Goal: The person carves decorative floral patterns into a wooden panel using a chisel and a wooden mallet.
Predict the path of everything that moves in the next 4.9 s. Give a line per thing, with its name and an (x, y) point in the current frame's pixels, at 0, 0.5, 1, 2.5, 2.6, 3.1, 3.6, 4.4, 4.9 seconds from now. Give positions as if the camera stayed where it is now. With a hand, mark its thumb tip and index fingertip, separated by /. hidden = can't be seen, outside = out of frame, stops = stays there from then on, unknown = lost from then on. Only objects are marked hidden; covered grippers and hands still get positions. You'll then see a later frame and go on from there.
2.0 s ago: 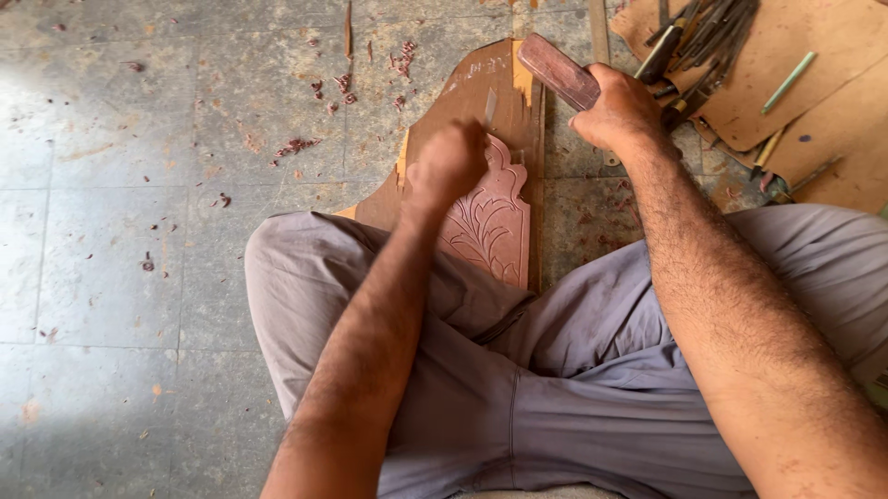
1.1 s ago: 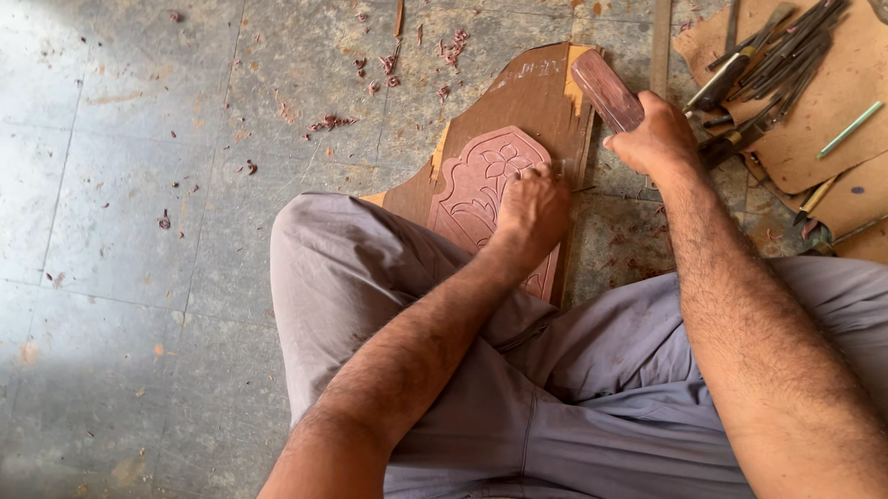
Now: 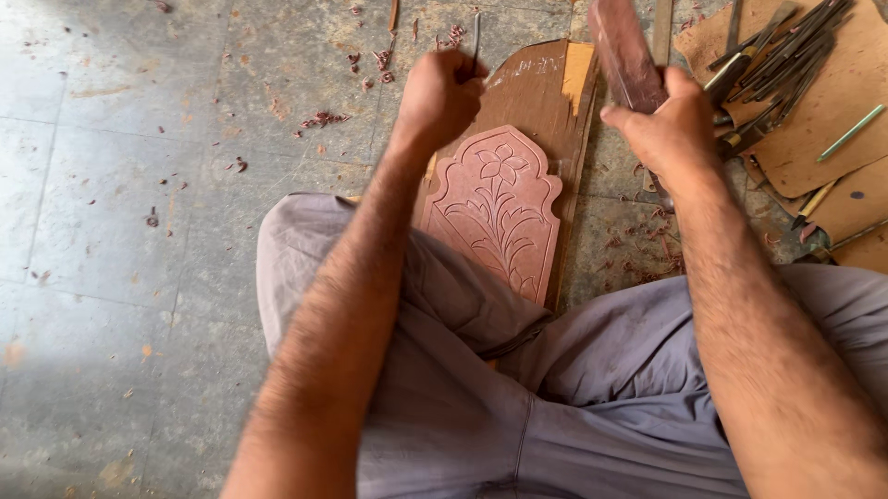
wooden mallet: (641, 90) (614, 139) (614, 132) (588, 151) (600, 147) (591, 148) (582, 151) (592, 138) (567, 107)
thin metal chisel: (476, 47) (553, 97) (543, 119) (540, 119) (539, 118) (536, 117) (535, 118) (484, 61) (460, 114)
left hand: (471, 80)/(473, 79) (538, 91)/(556, 103) (533, 119)/(555, 130) (527, 119)/(545, 131) (527, 119)/(545, 130) (526, 118)/(544, 129) (522, 119)/(541, 128) (496, 54)/(501, 52) (465, 106)/(458, 108)
right hand: (607, 121)/(636, 95) (572, 140)/(605, 126) (568, 134)/(613, 119) (547, 153)/(616, 114) (548, 150)/(619, 113) (544, 152)/(613, 109) (540, 151)/(606, 111) (555, 136)/(598, 112) (541, 126)/(581, 64)

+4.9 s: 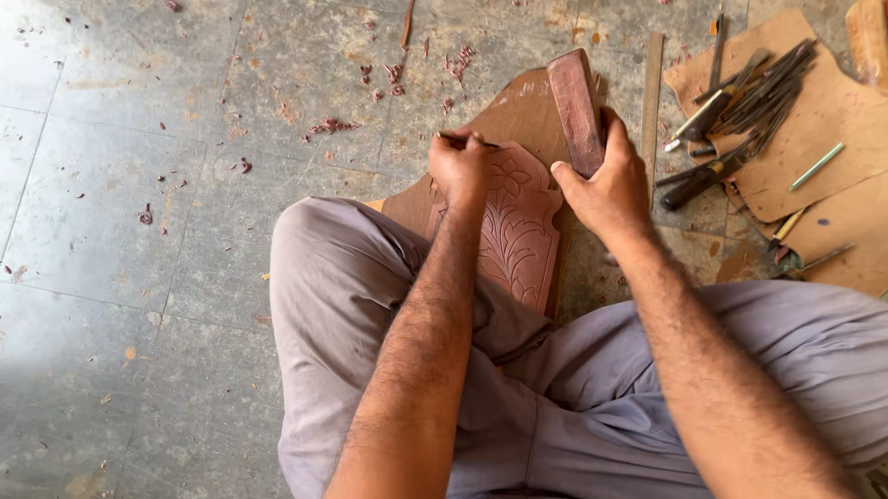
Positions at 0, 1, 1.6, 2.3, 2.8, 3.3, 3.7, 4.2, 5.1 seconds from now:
wooden mallet: (587, 146) (545, 84) (538, 83) (632, 131) (643, 167) (643, 172) (647, 175) stops
thin metal chisel: (469, 140) hidden hidden (486, 115) (421, 84) (314, 119) (331, 113) (359, 118) hidden
left hand: (474, 132)/(467, 134) (485, 133)/(484, 125) (490, 136)/(483, 131) (494, 107)/(489, 97) (431, 73)/(427, 63) (313, 107)/(310, 95) (332, 100)/(333, 94) (363, 105)/(367, 100) (447, 210)/(421, 196)
right hand: (560, 162)/(602, 105) (519, 94)/(476, 59) (520, 94)/(480, 56) (603, 159)/(619, 83) (615, 182)/(659, 151) (617, 183)/(663, 160) (631, 180)/(678, 149) (486, 252)/(482, 238) (542, 246)/(573, 238)

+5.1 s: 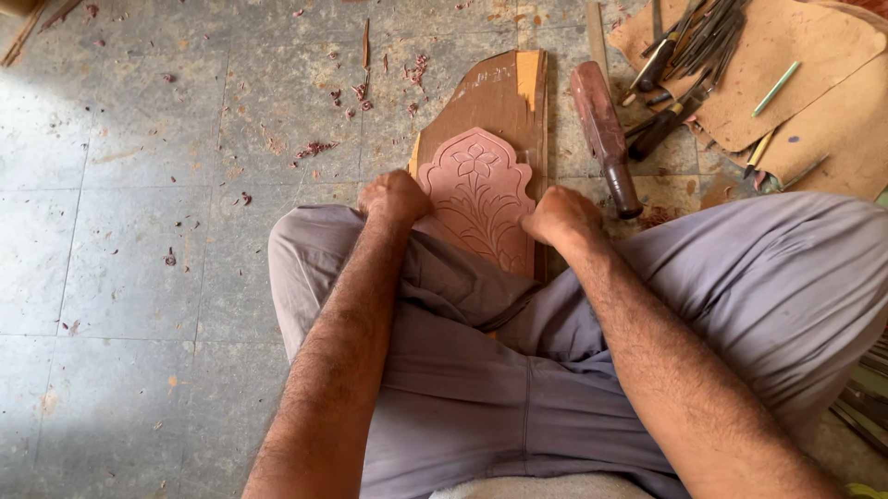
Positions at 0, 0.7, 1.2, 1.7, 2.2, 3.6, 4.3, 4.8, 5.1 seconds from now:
thin metal chisel: hidden hidden (306, 109) (302, 106) (309, 107) (348, 111) (357, 124) (359, 124) (361, 131)
pink carved floral panel: (475, 208) (490, 195) (493, 186) (475, 181) (475, 181) (475, 181) (472, 166) stops
brown plywood board: (472, 177) (480, 162) (459, 147) stops
left hand: (425, 200)/(399, 190) (446, 187)/(417, 182) (335, 105)/(339, 114) (323, 94)/(331, 104) (329, 97)/(338, 106) (368, 108)/(372, 117) (378, 124)/(382, 132) (381, 124)/(385, 132) (383, 131)/(385, 139)
right hand: (516, 219)/(549, 208) (553, 191)/(565, 179) (550, 163)/(553, 149) (474, 222)/(485, 186) (476, 200)/(478, 169) (507, 263)/(490, 210) (482, 214)/(515, 177) (436, 234)/(435, 218) (418, 258)/(413, 246)

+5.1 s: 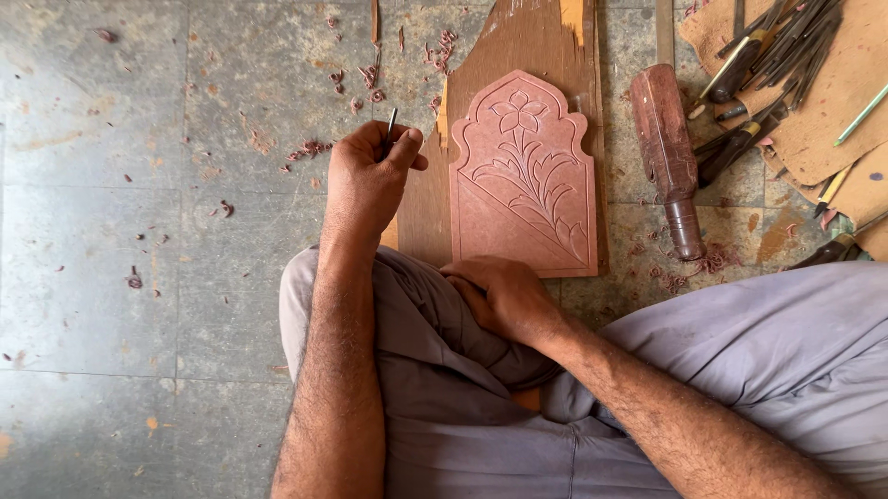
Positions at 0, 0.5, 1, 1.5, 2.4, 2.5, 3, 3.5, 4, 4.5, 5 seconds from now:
thin metal chisel: (388, 132) (404, 132) (444, 130) (516, 205) (527, 179) (539, 188) (732, 287) outside outside (883, 485) (842, 64)
left hand: (416, 133)/(417, 140) (400, 138)/(405, 127) (442, 140)/(453, 129) (510, 167)/(521, 163) (531, 176)/(532, 169) (535, 179)/(537, 173) (525, 312)/(493, 295) (650, 319)/(618, 300) (658, 337)/(632, 317) (603, 355)/(587, 336) (564, 232)/(511, 191)
right hand: (456, 281)/(448, 265) (471, 286)/(456, 271) (712, 115)/(707, 91) (544, 219)/(530, 229) (534, 227)/(527, 224) (539, 237)/(533, 231) (717, 317)/(702, 313) outside outside outside (787, 145)/(757, 154)

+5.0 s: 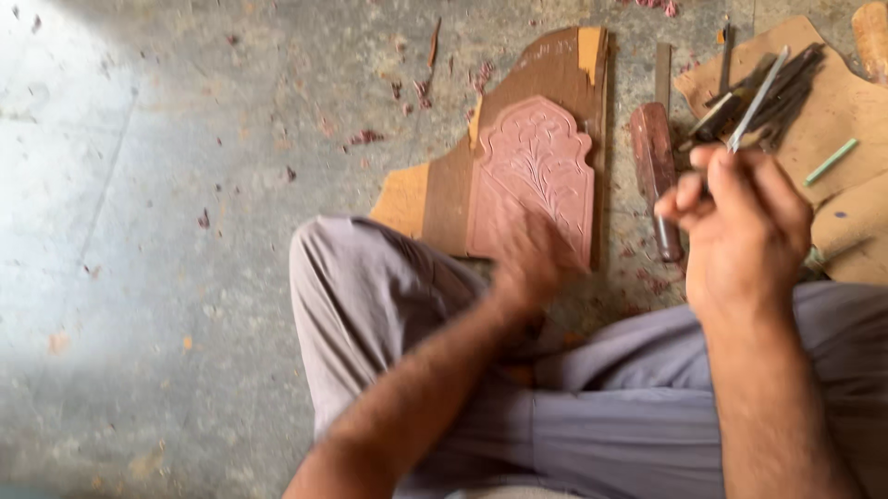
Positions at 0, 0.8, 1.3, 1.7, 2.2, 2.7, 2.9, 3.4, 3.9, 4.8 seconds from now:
wooden mallet: (655, 173) (655, 173) (655, 173) (655, 173) (655, 173) (655, 173) (655, 173) (655, 173) (655, 173) (663, 130)
thin metal chisel: (749, 114) (540, 236) (556, 173) (551, 164) (548, 158) (543, 164) (549, 166) (521, 185) (487, 144) (536, 136)
pink carved floral panel: (533, 186) (533, 186) (518, 152) (513, 148) (513, 152) (487, 171) (487, 170) (478, 162) stops
brown plywood board: (520, 159) (515, 154) (486, 139) (482, 137) (482, 155) (466, 178) (467, 175) (454, 143) stops
left hand: (578, 248)/(536, 213) (444, 184)/(427, 171) (448, 208)/(417, 185) (450, 215)/(428, 205) (479, 243)/(447, 229) (487, 277)/(455, 253) (485, 264)/(454, 242) (530, 187)/(528, 198) (494, 143)/(495, 148) (538, 145)/(542, 136)
right hand: (723, 164)/(705, 170) (548, 249)/(548, 256) (561, 189)/(557, 201) (556, 179)/(550, 189) (552, 173)/(545, 180) (548, 180)/(542, 189) (553, 182)/(546, 190) (529, 209)/(521, 217) (600, 177)/(604, 170) (643, 133)/(666, 119)

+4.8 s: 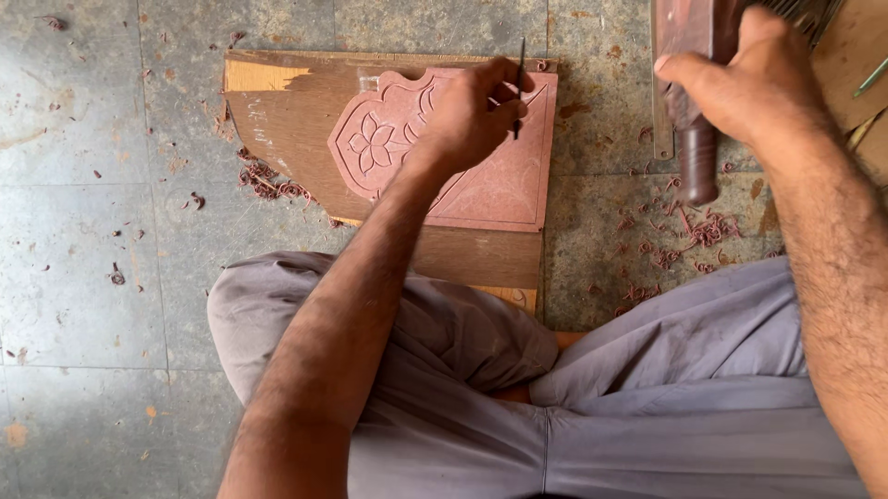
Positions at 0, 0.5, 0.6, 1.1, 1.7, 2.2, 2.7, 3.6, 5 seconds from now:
wooden mallet: (697, 69) (732, 30) (730, 31) (729, 32) (705, 38) (688, 47) (690, 47) (698, 50) (687, 40)
thin metal chisel: (519, 89) (579, 53) (581, 51) (587, 49) (590, 57) (584, 57) (586, 60) (577, 59) (561, 65)
left hand: (523, 102)/(528, 87) (565, 63)/(585, 54) (564, 63)/(585, 56) (567, 59)/(589, 56) (577, 71)/(591, 79) (574, 69)/(582, 73) (574, 72)/(581, 76) (567, 76)/(571, 79) (558, 88)/(558, 89)
right hand: (667, 75)/(698, 48) (693, 54)/outside (697, 57)/outside (693, 54)/outside (677, 65)/outside (661, 78)/outside (662, 80)/outside (651, 68)/outside (644, 78)/outside

